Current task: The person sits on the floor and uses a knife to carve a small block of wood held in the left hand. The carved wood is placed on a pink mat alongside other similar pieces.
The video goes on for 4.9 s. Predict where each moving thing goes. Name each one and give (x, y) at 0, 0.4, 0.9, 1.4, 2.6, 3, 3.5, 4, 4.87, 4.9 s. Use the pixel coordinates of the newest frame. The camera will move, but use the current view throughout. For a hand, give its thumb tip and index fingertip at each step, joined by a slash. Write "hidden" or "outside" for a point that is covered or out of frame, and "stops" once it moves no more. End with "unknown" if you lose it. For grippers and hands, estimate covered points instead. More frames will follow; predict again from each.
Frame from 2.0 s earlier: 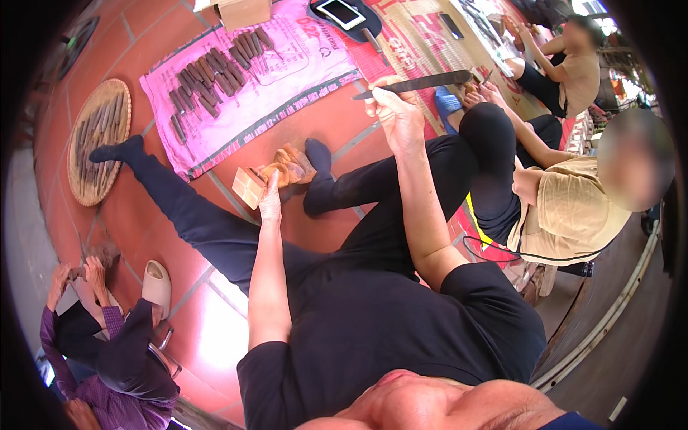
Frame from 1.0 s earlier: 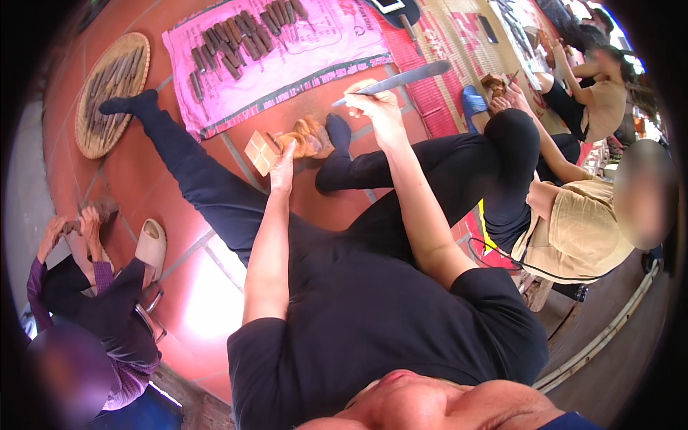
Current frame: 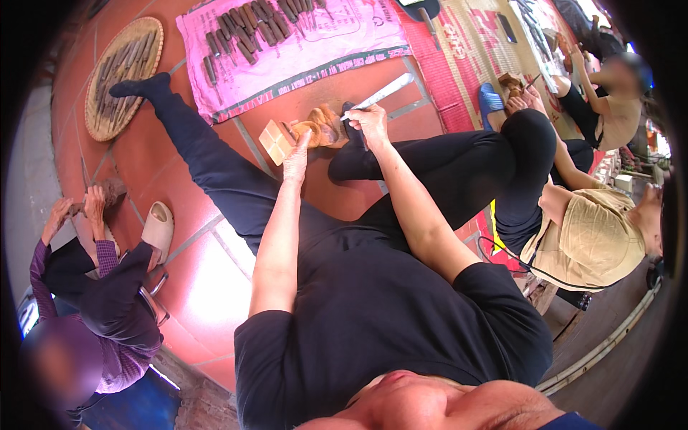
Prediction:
long flat steel carving knife: (377, 97) (384, 97) (361, 95) (378, 100) (387, 95) (391, 94) (354, 108) (377, 105) stops
right hand: (349, 112)/(351, 110) (355, 108)/(357, 105) (343, 123)/(344, 120) (352, 116)/(353, 113) (348, 99)/(352, 96) (357, 96)/(356, 97) (335, 118)/(336, 119) (346, 118)/(347, 117) (350, 110)/(350, 114) (349, 110)/(349, 114)

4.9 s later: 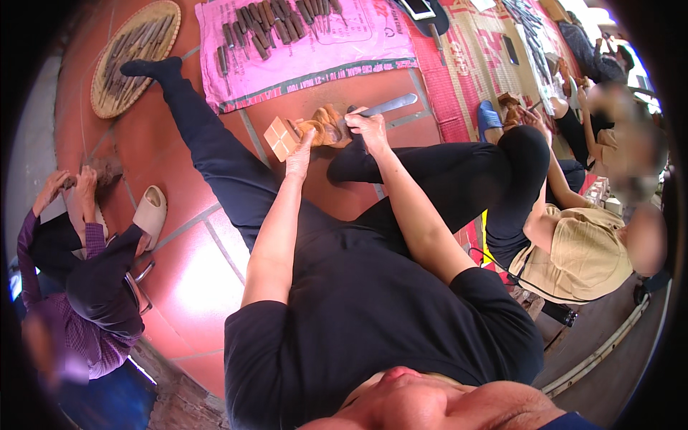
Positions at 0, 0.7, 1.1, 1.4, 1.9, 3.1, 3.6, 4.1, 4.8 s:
long flat steel carving knife: (380, 109) (373, 107) (379, 104) (375, 104) (384, 107) (387, 104) (387, 104) (374, 98) (366, 93)
right hand: (353, 114)/(353, 118) (346, 114)/(346, 116) (351, 113)/(351, 115) (345, 113)/(344, 114) (356, 111)/(356, 114) (360, 108)/(361, 110) (359, 107)/(362, 108) (349, 104)/(351, 103) (344, 100)/(345, 101)

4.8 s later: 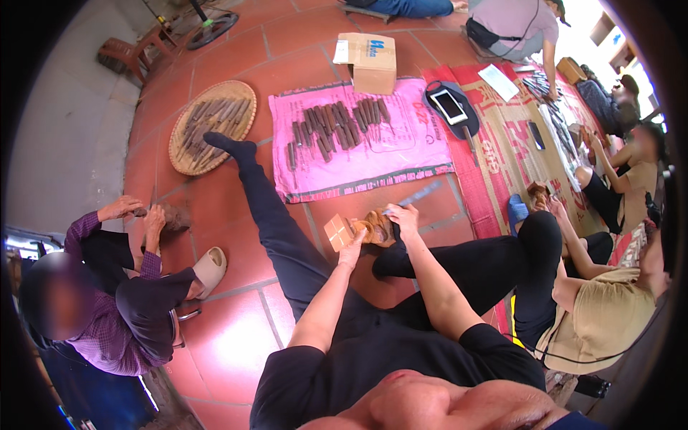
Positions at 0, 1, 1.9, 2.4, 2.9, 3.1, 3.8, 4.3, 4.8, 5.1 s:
long flat steel carving knife: (411, 199) (409, 191) (407, 188) (393, 185) (406, 186) (400, 187) (410, 197) (416, 202) (425, 207) (424, 207)
right hand: (392, 205)/(393, 205) (388, 203)/(391, 203) (386, 196)/(389, 198) (377, 197)/(381, 198) (386, 196)/(389, 197) (383, 199)/(385, 199) (392, 205)/(395, 207) (395, 210)/(398, 212) (403, 211)/(406, 215) (403, 213)/(406, 216)

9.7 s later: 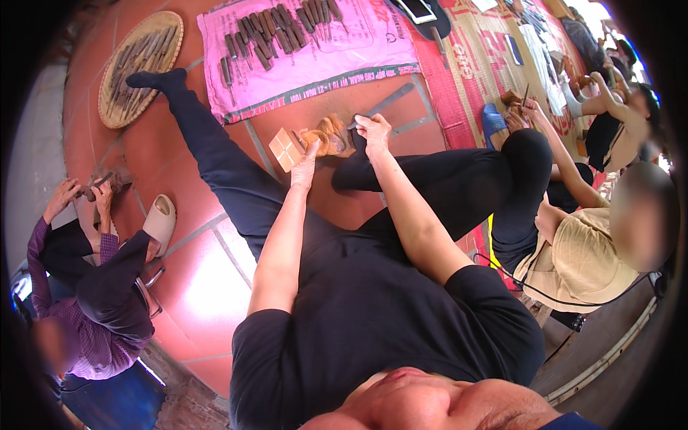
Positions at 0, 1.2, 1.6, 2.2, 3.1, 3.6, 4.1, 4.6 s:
long flat steel carving knife: (381, 106) (376, 107) (376, 109) (367, 112) (377, 111) (381, 111) (376, 109) (365, 108)
right hand: (358, 116)/(367, 121) (353, 119)/(360, 123) (352, 121)/(359, 126) (348, 126)/(354, 130) (357, 124)/(362, 127) (359, 122)/(364, 126) (354, 122)/(360, 126) (345, 123)/(351, 127)

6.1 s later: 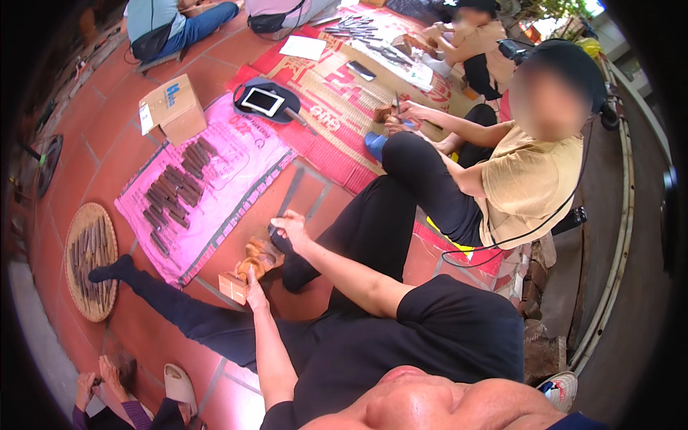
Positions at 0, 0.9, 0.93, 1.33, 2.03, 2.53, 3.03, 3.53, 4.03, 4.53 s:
long flat steel carving knife: (287, 199) (291, 216) (291, 217) (293, 218) (294, 220) (291, 220) (289, 217) (291, 215) (284, 222) (284, 219)
right hand: (275, 221)/(281, 223) (273, 239)/(275, 236) (273, 239)/(275, 236) (274, 240)/(275, 239) (274, 240)/(278, 242) (274, 240)/(276, 242) (275, 236)/(278, 239) (274, 234)/(276, 238) (274, 244)/(278, 243) (274, 243)/(276, 243)

